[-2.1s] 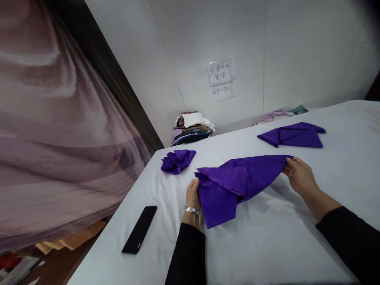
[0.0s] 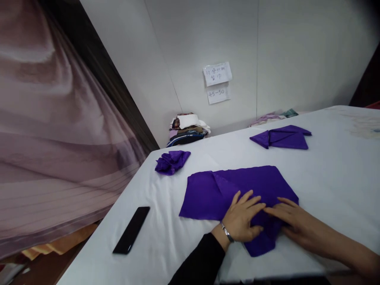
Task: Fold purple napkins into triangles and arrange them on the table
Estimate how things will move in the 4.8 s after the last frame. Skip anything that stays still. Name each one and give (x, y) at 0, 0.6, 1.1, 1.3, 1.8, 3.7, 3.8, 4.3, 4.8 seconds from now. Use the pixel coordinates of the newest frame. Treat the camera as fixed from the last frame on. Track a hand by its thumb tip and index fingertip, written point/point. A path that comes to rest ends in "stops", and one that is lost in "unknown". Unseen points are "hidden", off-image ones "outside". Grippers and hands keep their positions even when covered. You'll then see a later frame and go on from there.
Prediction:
purple cloth napkin: (239, 194) (241, 195) (244, 198) (247, 198) (235, 195) (238, 197) (238, 195) (234, 180) (231, 184)
left hand: (260, 229)/(268, 205) (218, 198)/(228, 184) (211, 188)/(218, 179) (200, 187)/(206, 184) (192, 168)/(192, 171) (185, 221)/(184, 227) (185, 206)/(185, 211) (193, 170)/(192, 173) (193, 169)/(193, 171)
right hand: (286, 227)/(264, 214) (280, 223)/(274, 223) (299, 203)/(297, 204) (297, 199)/(300, 204) (265, 183)/(262, 184) (315, 199)/(312, 199) (307, 191)/(299, 190) (262, 157)/(261, 159) (259, 157)/(262, 160)

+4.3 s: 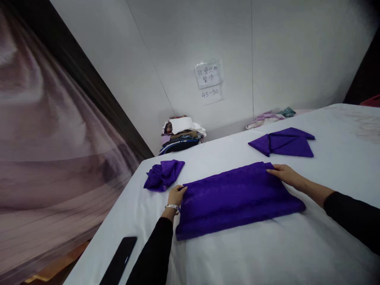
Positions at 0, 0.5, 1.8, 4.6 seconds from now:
purple cloth napkin: (235, 199) (229, 197) (226, 194) (238, 186)
left hand: (187, 187)/(186, 189) (187, 184)/(188, 185) (187, 181)/(185, 186) (217, 204)/(215, 194)
right hand: (266, 171)/(264, 173) (260, 167)/(264, 171) (263, 165)/(265, 169) (228, 207)/(225, 187)

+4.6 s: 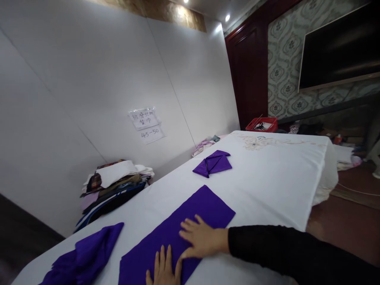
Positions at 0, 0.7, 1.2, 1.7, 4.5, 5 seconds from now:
right hand: (183, 259)/(178, 232) (193, 200)/(193, 191) (193, 201)/(193, 191) (193, 201)/(194, 192) (221, 223)/(211, 208) (223, 256)/(208, 240)

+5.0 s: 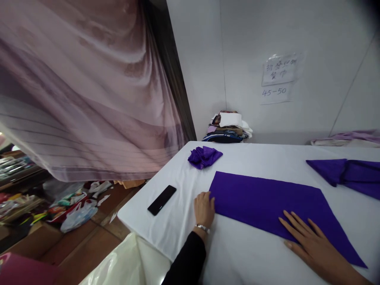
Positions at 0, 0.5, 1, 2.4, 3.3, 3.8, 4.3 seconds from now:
purple cloth napkin: (268, 206) (268, 206) (268, 206) (268, 206) (253, 197) (291, 208) (302, 209)
left hand: (214, 199)/(214, 193) (256, 220)/(246, 200) (220, 202)/(214, 191) (218, 178)/(217, 172) (215, 181)/(214, 180) (292, 181)/(285, 172) (287, 199)/(286, 193)
right hand: (287, 244)/(279, 219) (289, 244)/(280, 220) (287, 241)/(279, 218) (292, 189)/(296, 181) (266, 212)/(264, 197) (316, 193)/(297, 186) (325, 194)/(311, 190)

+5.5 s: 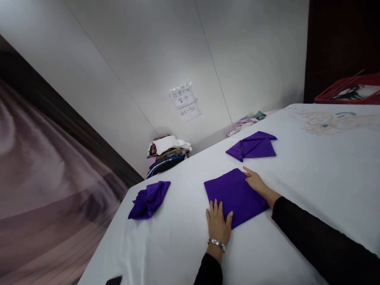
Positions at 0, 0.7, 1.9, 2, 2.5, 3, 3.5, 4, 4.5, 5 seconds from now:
purple cloth napkin: (234, 196) (234, 196) (234, 196) (234, 196) (213, 221) (213, 222) (212, 224) (208, 228) stops
left hand: (230, 213)/(222, 202) (230, 213)/(221, 202) (195, 227)/(187, 220) (189, 230)/(183, 224) (182, 253)/(181, 244) (182, 257)/(184, 243) (181, 254)/(184, 249) (198, 246)/(192, 230) (204, 245)/(193, 228) (203, 244)/(194, 229)
right hand: (245, 180)/(243, 167) (232, 196)/(227, 184) (229, 221)/(223, 207) (229, 226)/(222, 211) (238, 265)/(223, 249) (238, 267)/(226, 255) (239, 265)/(227, 258) (243, 276)/(227, 259) (190, 249)/(185, 231) (192, 214)/(189, 203)

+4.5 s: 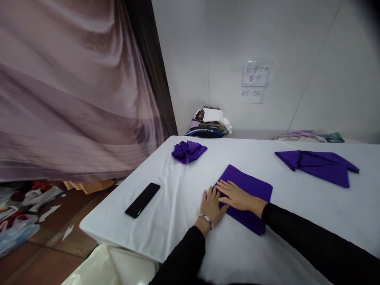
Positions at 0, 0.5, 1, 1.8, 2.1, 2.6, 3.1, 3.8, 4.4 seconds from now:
left hand: (228, 205)/(221, 189) (229, 204)/(221, 190) (228, 205)/(220, 190) (229, 204)/(220, 190) (229, 205)/(219, 190) (218, 210)/(213, 195) unknown
right hand: (220, 200)/(216, 186) (222, 180)/(220, 171) (219, 181)/(218, 171) (218, 184)/(217, 174) (219, 185)/(218, 175) (216, 190)/(215, 179) (238, 239)/(230, 212) (260, 256)/(249, 224) (253, 224)/(247, 203)

